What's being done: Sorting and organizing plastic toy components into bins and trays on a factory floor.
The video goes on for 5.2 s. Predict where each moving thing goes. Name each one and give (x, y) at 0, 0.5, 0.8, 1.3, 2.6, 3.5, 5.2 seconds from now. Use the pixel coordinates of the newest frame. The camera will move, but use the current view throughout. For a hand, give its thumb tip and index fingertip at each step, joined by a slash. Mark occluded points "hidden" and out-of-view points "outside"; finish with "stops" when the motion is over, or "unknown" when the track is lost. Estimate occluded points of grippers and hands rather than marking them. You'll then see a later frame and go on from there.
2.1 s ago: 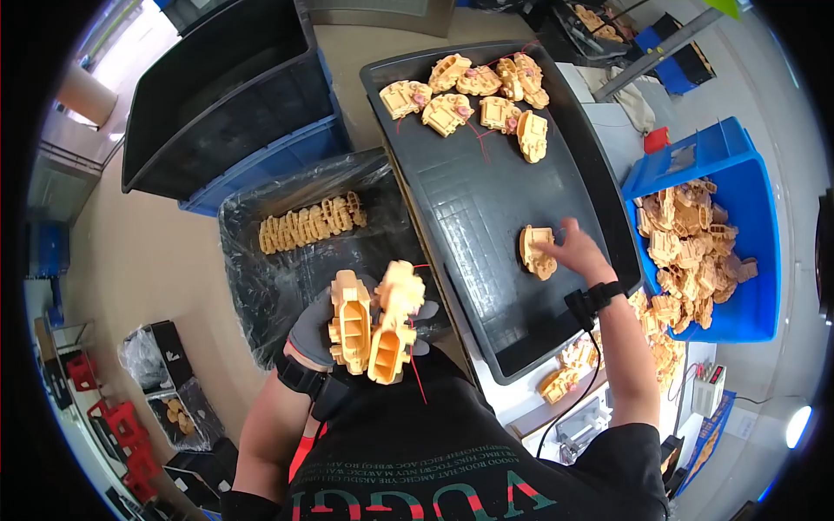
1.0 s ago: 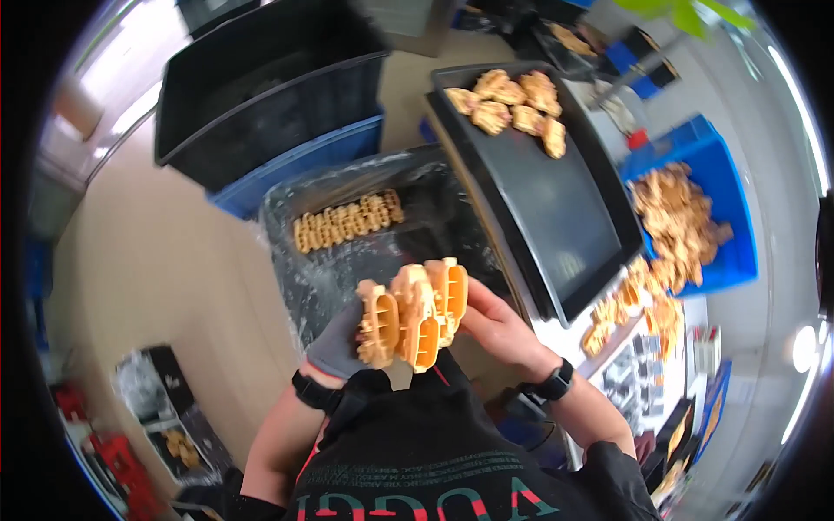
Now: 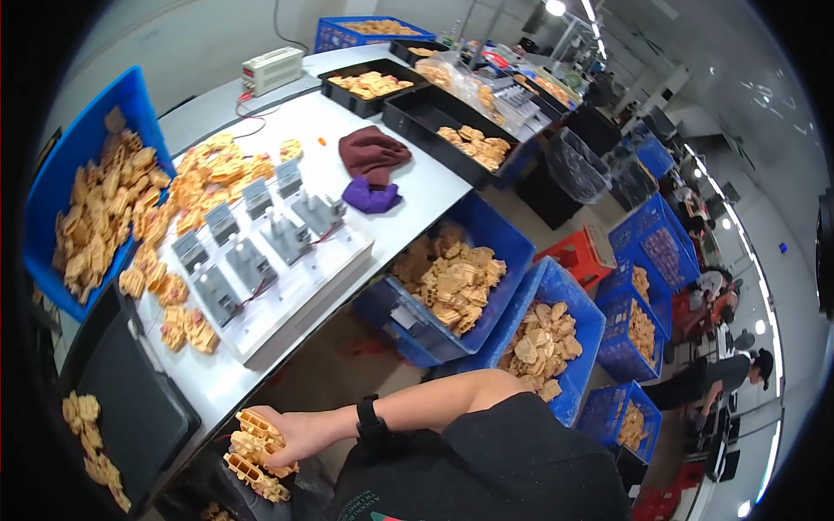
pair of tan plastic toy gearboxes: (255, 472) (264, 447) (253, 459) outside (201, 497) (208, 505) (204, 511)
tan plastic toy gearbox: (259, 431) (268, 408) (248, 423) (224, 513) (192, 491) (200, 499) (193, 504)
tan plastic toy gearbox: (113, 481) (113, 481) (113, 481) (113, 481) (113, 481) (113, 481) (227, 511)
left hand: (280, 477)/(234, 455) (253, 455)/(236, 427) (243, 447)/(240, 421) (260, 511)/(248, 492) outside outside outside
right hand: (270, 466)/(246, 413) (271, 429)/(258, 389) (253, 446)/(237, 405) outside/(214, 509) (207, 493)/(183, 487) (217, 500)/(188, 495) unknown

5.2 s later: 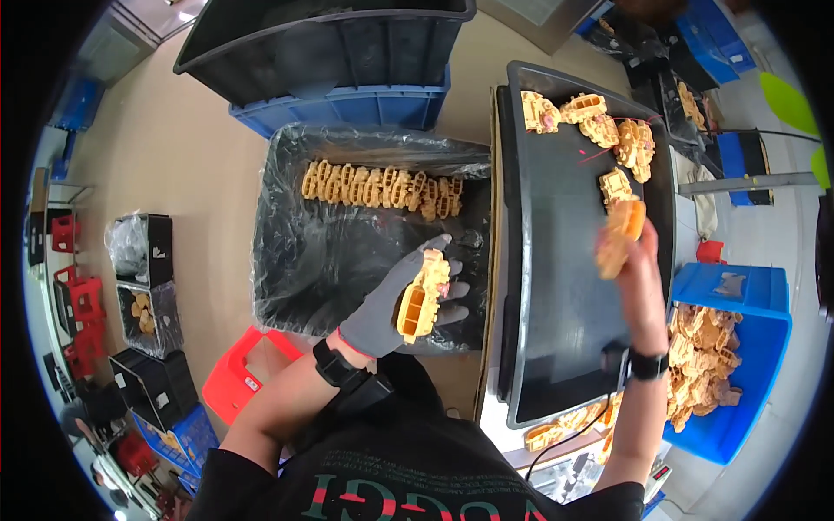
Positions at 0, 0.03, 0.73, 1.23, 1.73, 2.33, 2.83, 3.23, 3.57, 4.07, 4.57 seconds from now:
tan plastic toy gearbox: (422, 297) (421, 295) (360, 270) (380, 268) (425, 241) (473, 219) (476, 204) (474, 200) (475, 204) (463, 200) (470, 200)
tan plastic toy gearbox: (619, 237) (601, 250) (365, 265) (388, 273) (436, 241) (481, 211) (481, 198) (481, 200) (481, 202) (473, 196) (485, 202)
left hand: (422, 255)/(450, 250) (418, 253)/(447, 246) (356, 260)/(361, 225) (384, 275)/(380, 233) (429, 246)/(437, 213) (427, 229)/(440, 217) (449, 224)/(463, 210) (453, 229)/(465, 212) (452, 235)/(466, 213) (414, 254)/(430, 234) (335, 327)/(354, 294)
right hand: (633, 237)/(630, 211) (610, 252)/(611, 218) (325, 296)/(372, 243) (359, 288)/(396, 257) (410, 249)/(453, 228) (467, 225)/(492, 200) (469, 214)/(488, 188) (477, 211)/(489, 186) (476, 210)/(487, 198) (469, 197)/(482, 190) (420, 220)/(425, 212)

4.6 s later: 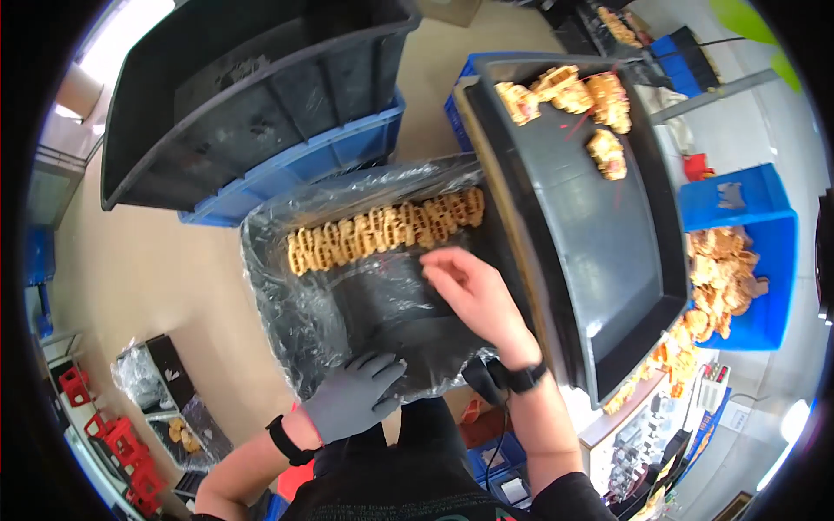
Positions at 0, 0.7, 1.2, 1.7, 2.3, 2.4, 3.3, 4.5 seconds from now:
tan plastic toy gearbox: (607, 154) (572, 211) (417, 446) (388, 473) (408, 518) (417, 520) (366, 513) (283, 448)
tan plastic toy gearbox: (517, 103) (517, 103) (493, 98) (553, 160) (483, 502) (484, 515) (387, 487) (318, 444)
tan plastic toy gearbox: (555, 82) (555, 82) (555, 82) (555, 82) (555, 82) (555, 82) (541, 95) (342, 442)
left hand: (399, 402)/(402, 363) (510, 380)/(487, 331) (421, 452)/(407, 434) (341, 467)/(360, 431) (362, 493)/(399, 480) (377, 505)/(402, 473) (326, 504)/(337, 467) (302, 449)/(304, 389)
right hand: (441, 266)/(440, 254) (579, 242)/(590, 187) (498, 106)/(500, 79) (551, 143)/(560, 134) (503, 488)/(500, 509) (512, 499)/(494, 518) (558, 104)/(556, 85) (361, 449)/(317, 402)

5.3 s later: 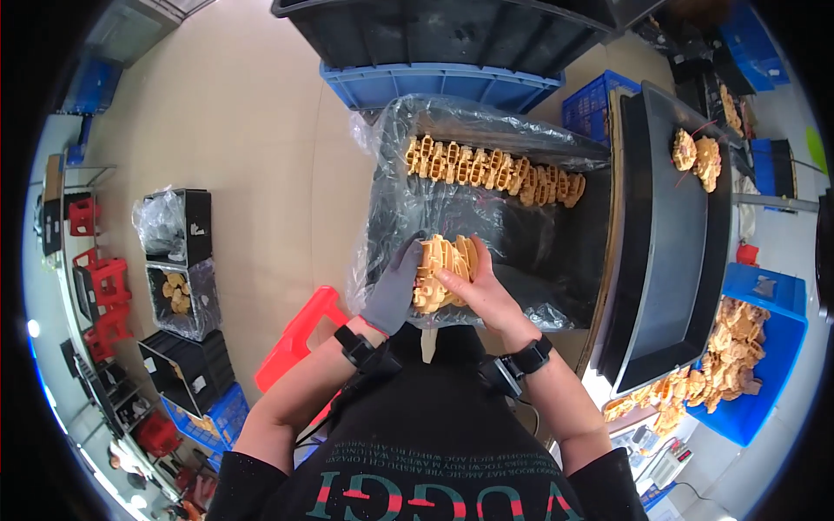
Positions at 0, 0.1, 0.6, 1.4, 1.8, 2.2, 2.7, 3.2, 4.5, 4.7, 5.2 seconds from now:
tan plastic toy gearbox: (427, 275) (432, 269) (427, 196) (415, 207) (422, 201) (420, 194) (414, 207) (417, 204) (418, 196) (419, 193) (407, 207)
tan plastic toy gearbox: (444, 271) (448, 267) (437, 201) (430, 204) (437, 203) (432, 200) (434, 196) (439, 194) (439, 190) (437, 191) (424, 201)
tan plastic toy gearbox: (463, 264) (464, 262) (450, 197) (443, 209) (451, 209) (446, 201) (446, 195) (450, 197) (450, 198) (447, 197) (435, 201)
left hand: (421, 258)/(426, 238) (417, 243)/(421, 238) (410, 190)/(413, 195) (425, 228)/(402, 206) (425, 219)/(414, 198) (417, 208)/(411, 200) (398, 212)/(403, 203) (405, 225)/(406, 206) (415, 211)/(406, 202) (410, 208)/(404, 197) (409, 226)/(404, 224)
right hand: (442, 271)/(470, 239) (446, 267)/(468, 238) (423, 211)/(458, 186) (428, 226)/(449, 200) (436, 220)/(456, 199) (435, 214)/(456, 188) (415, 212)/(437, 193) (421, 209)/(442, 198) (431, 201)/(451, 199) (426, 207)/(450, 198) (423, 222)/(439, 207)

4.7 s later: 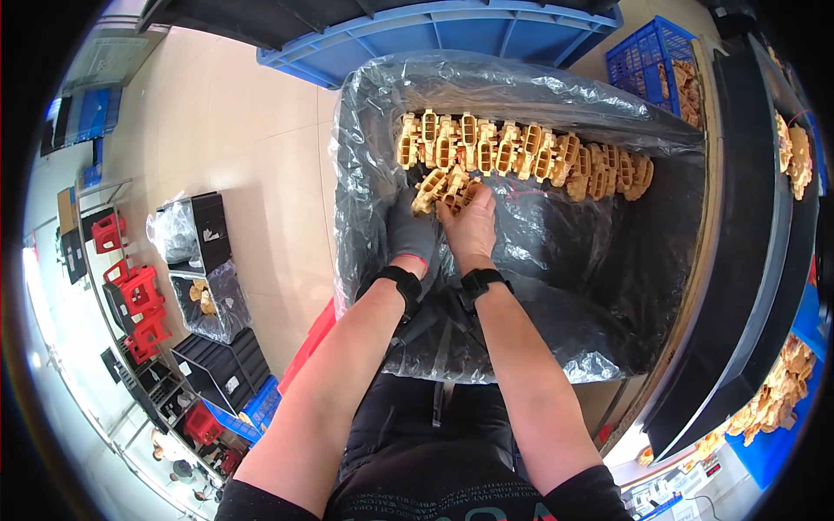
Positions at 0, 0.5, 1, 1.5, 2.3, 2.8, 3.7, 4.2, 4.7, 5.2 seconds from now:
tan plastic toy gearbox: (430, 190) (415, 210) (423, 201) (417, 187) stops
tan plastic toy gearbox: (452, 188) (436, 201) stops
left hand: (423, 206)/(415, 191) (424, 228)/(418, 226) (422, 218)/(418, 212) (422, 211)/(417, 193) (448, 235)/(450, 228) (443, 225)/(443, 217) (457, 288)/(453, 266) (499, 271)/(498, 249) (509, 303)/(510, 273) (466, 378)/(464, 331)
right hand: (442, 206)/(474, 190) (440, 225)/(460, 204) (445, 218)/(464, 180) (439, 198)/(454, 167) (455, 206)/(465, 177) (455, 200)/(461, 174) (617, 181)/(631, 171) (615, 196)/(629, 190) (581, 194)/(584, 190) unknown

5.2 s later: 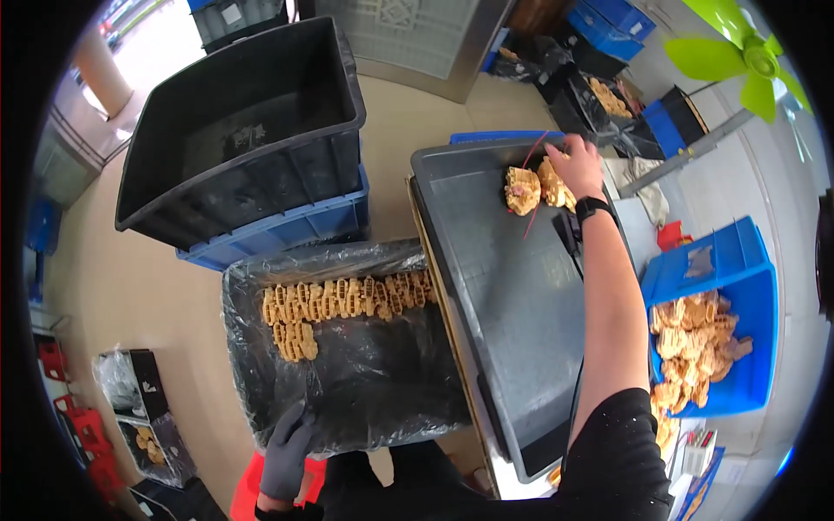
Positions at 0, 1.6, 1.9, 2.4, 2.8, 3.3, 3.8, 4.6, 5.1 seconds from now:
tan plastic toy gearbox: (556, 182) (417, 404) (381, 456) (347, 468) (371, 458) (385, 473) (387, 496) (327, 440) (299, 434)
tan plastic toy gearbox: (523, 190) (523, 190) (452, 250) (496, 241) (428, 435) (401, 455) (415, 511) (358, 440) (329, 433)
tan plastic toy gearbox: hidden (513, 361) (513, 361) (513, 361) (513, 361) (513, 361) (513, 361) (536, 337) (321, 460)
left hand: (306, 431)/(303, 408) (434, 431)/(429, 383) (425, 476)/(405, 438) (295, 469)/(345, 439) (349, 453)/(382, 428) (418, 508)/(413, 467) (399, 496)/(421, 475) (307, 422)/(341, 419) (259, 423)/(299, 411)
right hand: (548, 149)/(567, 141) (458, 446)/(442, 385) (475, 255)/(471, 235) (492, 271)/(507, 250) (454, 477)/(414, 455) (423, 495)/(383, 484) outside (549, 336)/(552, 314) (345, 457)/(338, 418)

